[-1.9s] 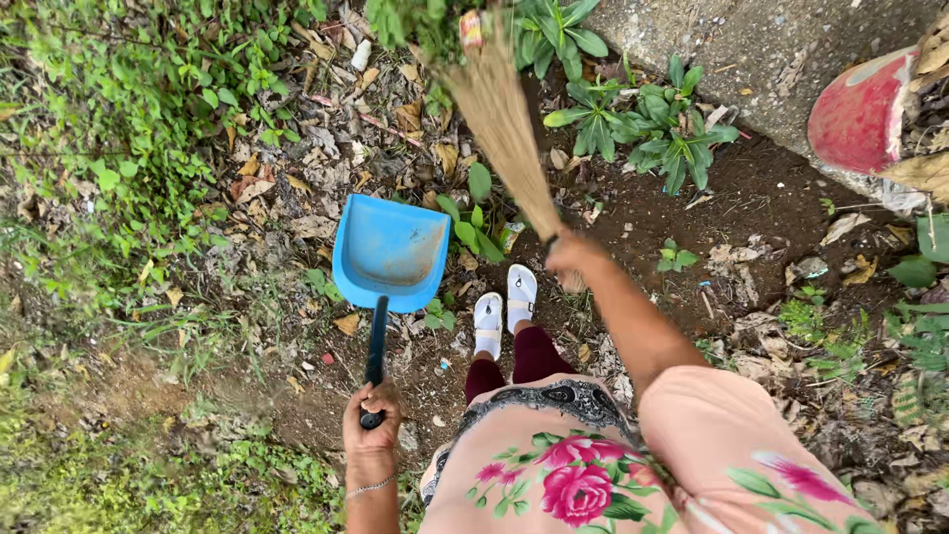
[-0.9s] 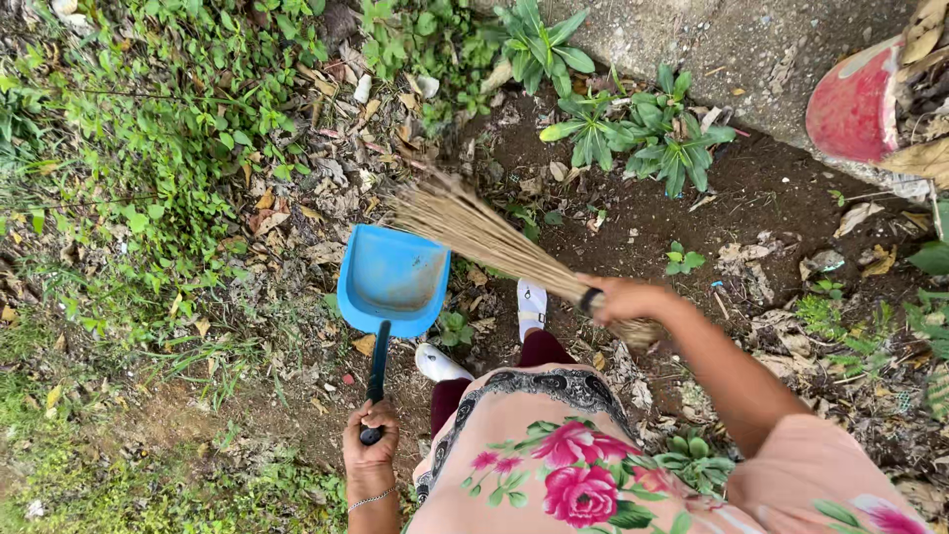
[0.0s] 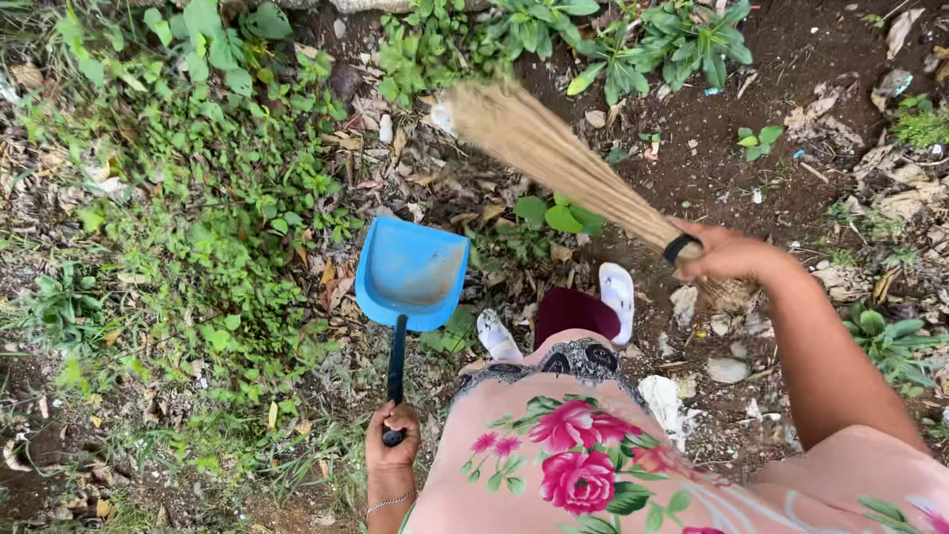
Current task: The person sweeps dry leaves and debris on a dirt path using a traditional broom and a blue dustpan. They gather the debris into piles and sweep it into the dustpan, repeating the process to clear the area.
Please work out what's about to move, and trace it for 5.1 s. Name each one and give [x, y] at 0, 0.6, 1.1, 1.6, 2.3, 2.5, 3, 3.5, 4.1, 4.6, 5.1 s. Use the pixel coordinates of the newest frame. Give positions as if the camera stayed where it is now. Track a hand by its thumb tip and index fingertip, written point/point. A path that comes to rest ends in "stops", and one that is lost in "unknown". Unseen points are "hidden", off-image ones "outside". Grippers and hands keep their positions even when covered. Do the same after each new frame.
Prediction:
straw stick broom: [581, 178] [530, 259] [469, 184] [595, 296] [608, 380] [686, 375] [529, 395] [423, 325] [442, 305] [509, 416] [464, 435]
blue dustpan with black handle: [411, 282] [383, 324] [391, 314] [400, 336] [400, 375] [394, 389] [360, 386] [318, 362] [329, 354] [325, 364] [324, 366]
left hand: [391, 405]/[392, 409] [358, 424]/[359, 429] [354, 424]/[355, 429] [354, 419]/[352, 424] [343, 460]/[344, 463] [331, 470]/[333, 471] [294, 452]/[295, 454] [256, 429]/[249, 435] [258, 405]/[253, 410] [266, 398]/[264, 401] [267, 398]/[262, 401]
right hand: [679, 277]/[669, 216] [599, 345]/[596, 289] [483, 280]/[498, 240] [674, 422]/[677, 350] [625, 507]/[637, 460] [659, 500]/[686, 450] [534, 517]/[558, 462] [414, 417]/[440, 377] [416, 384]/[447, 354] outside/[525, 493] outside/[473, 514]

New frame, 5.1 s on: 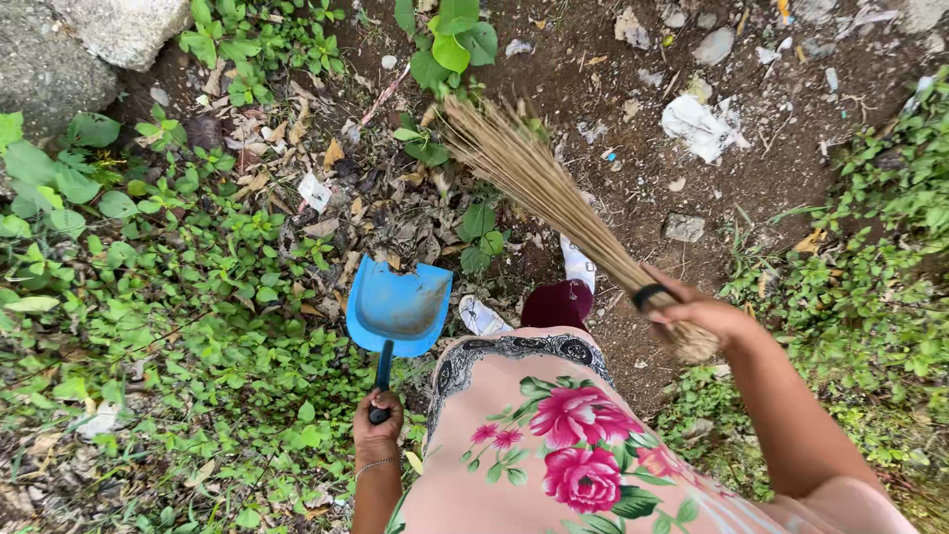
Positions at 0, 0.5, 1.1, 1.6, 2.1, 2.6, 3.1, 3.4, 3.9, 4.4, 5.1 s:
straw stick broom: [560, 205] [492, 241] [512, 246] [652, 210] [652, 276] [627, 304] [568, 311] [455, 362] [302, 321] [386, 294] [378, 250]
blue dustpan with black handle: [397, 313] [400, 319] [412, 317] [413, 345] [425, 356] [424, 363] [383, 369] [347, 379] [325, 374] [336, 356] [333, 366]
left hand: [376, 381]/[375, 388] [382, 389]/[383, 395] [395, 383]/[395, 389] [403, 425]/[404, 430] [405, 426]/[406, 432] [400, 433]/[402, 435] [356, 446]/[357, 452] [327, 454]/[328, 459] [311, 427]/[310, 432] [328, 393]/[327, 396] [328, 391]/[331, 392]
right hand: [656, 317]/[638, 265] [558, 336]/[557, 283] [553, 326]/[553, 292] [698, 337]/[689, 280] [722, 392]/[715, 329] [724, 408]/[701, 356] [553, 371]/[559, 355] [491, 416]/[491, 401] [408, 397]/[387, 371] [420, 377]/[426, 337] [405, 334]/[416, 282]

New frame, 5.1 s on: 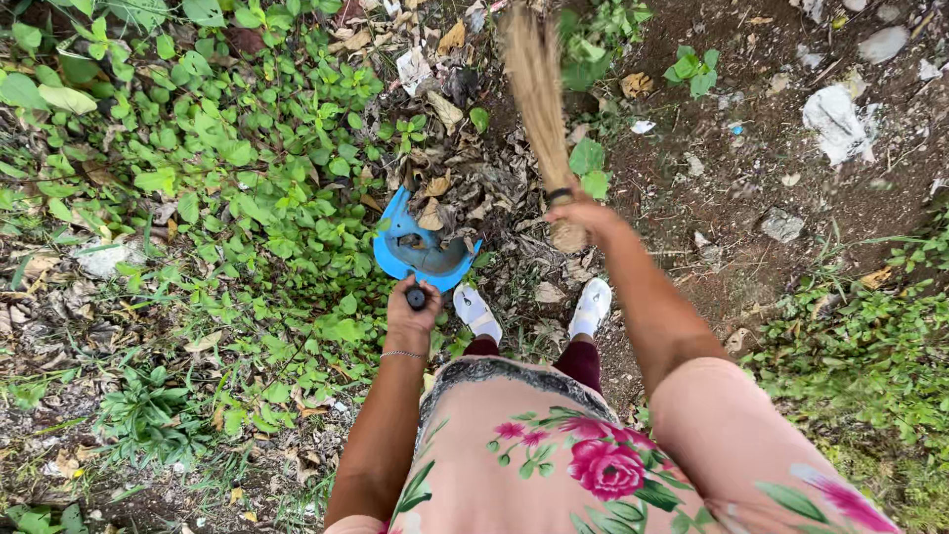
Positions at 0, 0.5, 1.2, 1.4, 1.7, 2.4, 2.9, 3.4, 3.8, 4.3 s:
straw stick broom: [546, 126] [611, 186] [622, 237] [567, 245] [578, 243] [560, 222] outside [503, 103] outside [508, 167]
blue dustpan with black handle: [424, 252] [429, 249] [429, 260] [427, 259] [425, 272] [415, 283] [416, 262] [416, 254] [415, 258] [416, 263]
left hand: [412, 277]/[415, 279] [408, 278]/[412, 280] [419, 300]/[418, 303] [420, 303]/[419, 306] [413, 297]/[412, 301] [402, 313]/[405, 319] [432, 320]/[437, 323] [436, 308]/[442, 310] [431, 297]/[435, 300] [420, 304]/[424, 307]
right hand: [550, 229]/[565, 178] [666, 314]/[670, 249] [652, 375]/[662, 317] [579, 351]/[593, 305] [650, 370]/[650, 311] [639, 344]/[630, 277] [514, 61]/outside [633, 164]/[604, 115] [611, 27]/outside [642, 253]/[611, 190]

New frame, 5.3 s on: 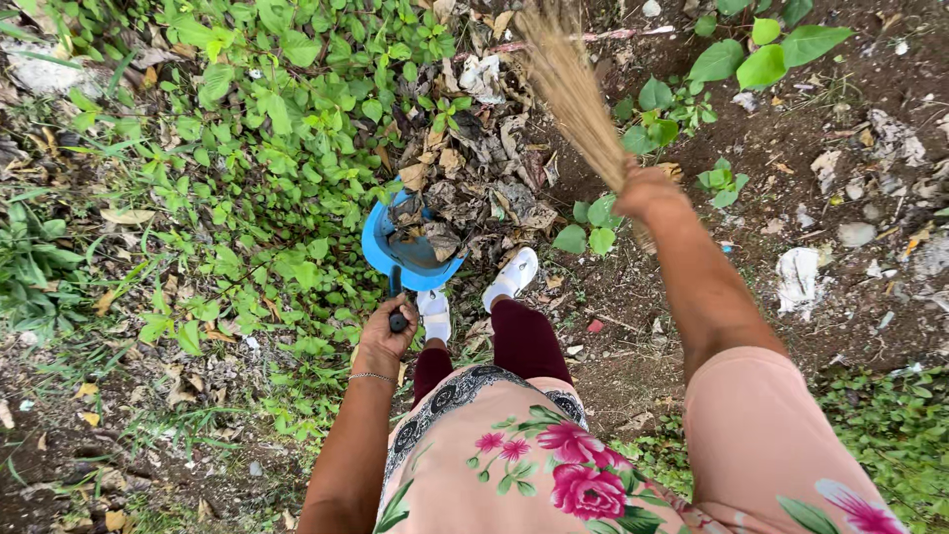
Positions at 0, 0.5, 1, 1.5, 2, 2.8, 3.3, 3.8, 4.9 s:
straw stick broom: [584, 111] [500, 280] [611, 204] [494, 297] [508, 311] [564, 227] [706, 273] [937, 296] outside
blue dustpan with black handle: [408, 249] [403, 259] [404, 265] [398, 265] [393, 269] [437, 194] [623, 205] [918, 216] outside
pile of dry leaves: [467, 193] [467, 193] [467, 193] [467, 193] [407, 208] [455, 103] [559, 131] [789, 131] outside
left hand: [400, 297]/[401, 301] [403, 306]/[406, 309] [405, 299]/[407, 302] [416, 296]/[417, 298] [399, 308]/[400, 313] [414, 307]/[416, 311] [546, 313]/[543, 317] [756, 304]/[746, 305] outside
right hand: [621, 215]/[628, 168] [581, 400]/[569, 329] [643, 340]/[659, 275] [554, 421]/[553, 358] [566, 437]/[562, 365] [631, 392]/[635, 343] [742, 449]/[754, 395] [869, 497]/[919, 434] outside

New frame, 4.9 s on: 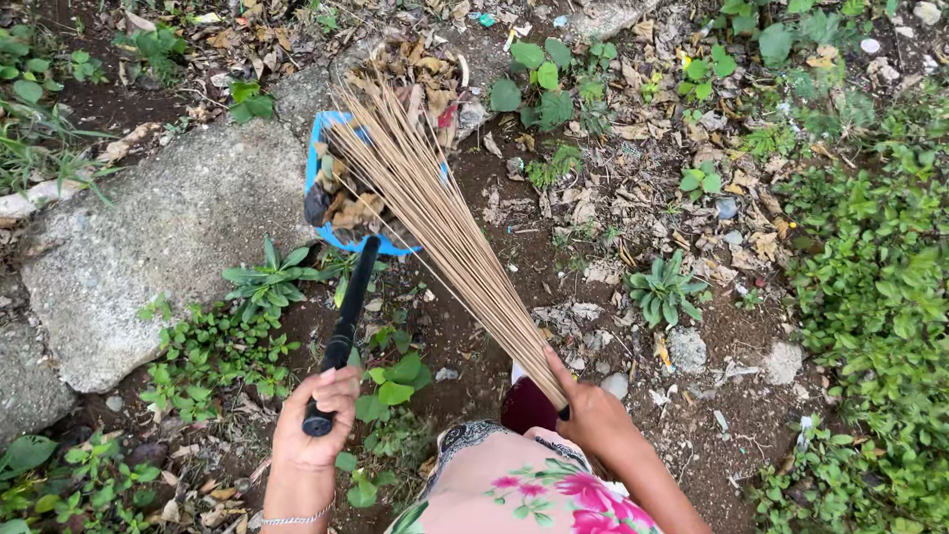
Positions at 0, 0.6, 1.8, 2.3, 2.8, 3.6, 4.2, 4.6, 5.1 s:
straw stick broom: [457, 245] [473, 15] [529, 45] [520, 65] [525, 62] [517, 77] [537, 60] [598, 60] [596, 67]
blue dustpan with black handle: [368, 200] outside outside outside outside outside outside outside outside
pile of dry leaves: [353, 185] outside [413, 27] [431, 68] stops
left hand: [325, 375]/[337, 371] [390, 90]/[383, 93] [434, 118]/[402, 80] [439, 115]/[407, 71] [429, 158]/[411, 112] [417, 97]/[380, 55] [433, 142]/[410, 94] [426, 114]/[392, 62] [433, 126]/[408, 76]
right hand: [563, 426]/[553, 346] [562, 157]/[551, 93] [595, 144]/[597, 99] [572, 147]/[573, 110] [557, 105]/[557, 93] [584, 131]/[577, 128] [606, 98]/[590, 106] [704, 119]/[681, 119] [692, 125]/[670, 122]

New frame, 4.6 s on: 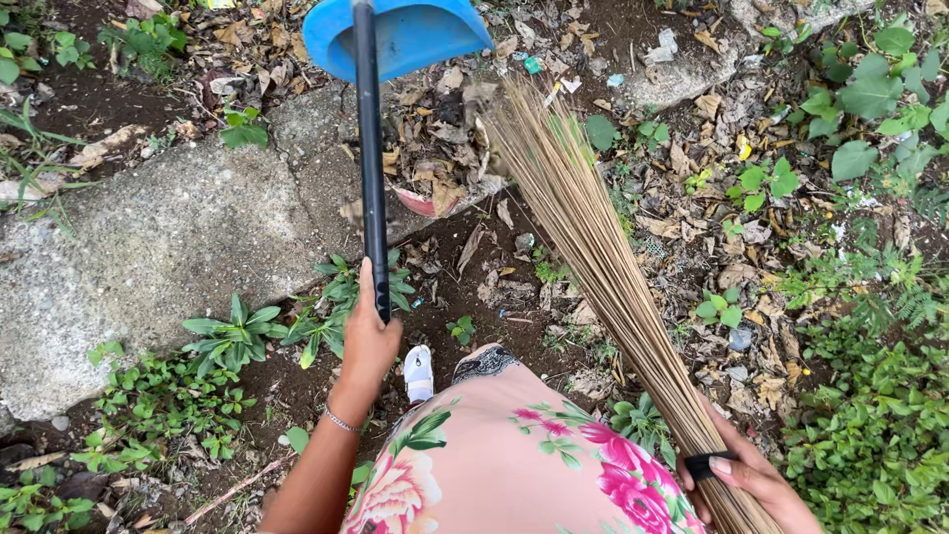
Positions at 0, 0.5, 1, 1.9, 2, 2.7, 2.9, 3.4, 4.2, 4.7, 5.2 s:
straw stick broom: [615, 289] [611, 295] [622, 288] [416, 307] [363, 268] [504, 362] [457, 330] [497, 375] [626, 138] [556, 253] [530, 284]
blue dustpan with black handle: [387, 44] [437, 72] [437, 100] [208, 402] [235, 451] [367, 444] [359, 431] [373, 437] [425, 388] [415, 382] [409, 424]
left hand: [392, 322]/[359, 260] [405, 312]/[385, 254] [434, 332]/[397, 275] outside outside outside outside outside [393, 455]/[393, 457] [385, 435]/[385, 438] [370, 496]/[370, 499]
right hand: [714, 459]/[692, 405] [699, 448]/[680, 396] [726, 443]/[697, 381] [508, 372]/[483, 321] [454, 343]/[435, 291] [588, 420]/[587, 387] [542, 372]/[540, 346] [575, 420]/[572, 403] [623, 202]/[647, 177] [629, 343]/[630, 309] [562, 373]/[565, 339]

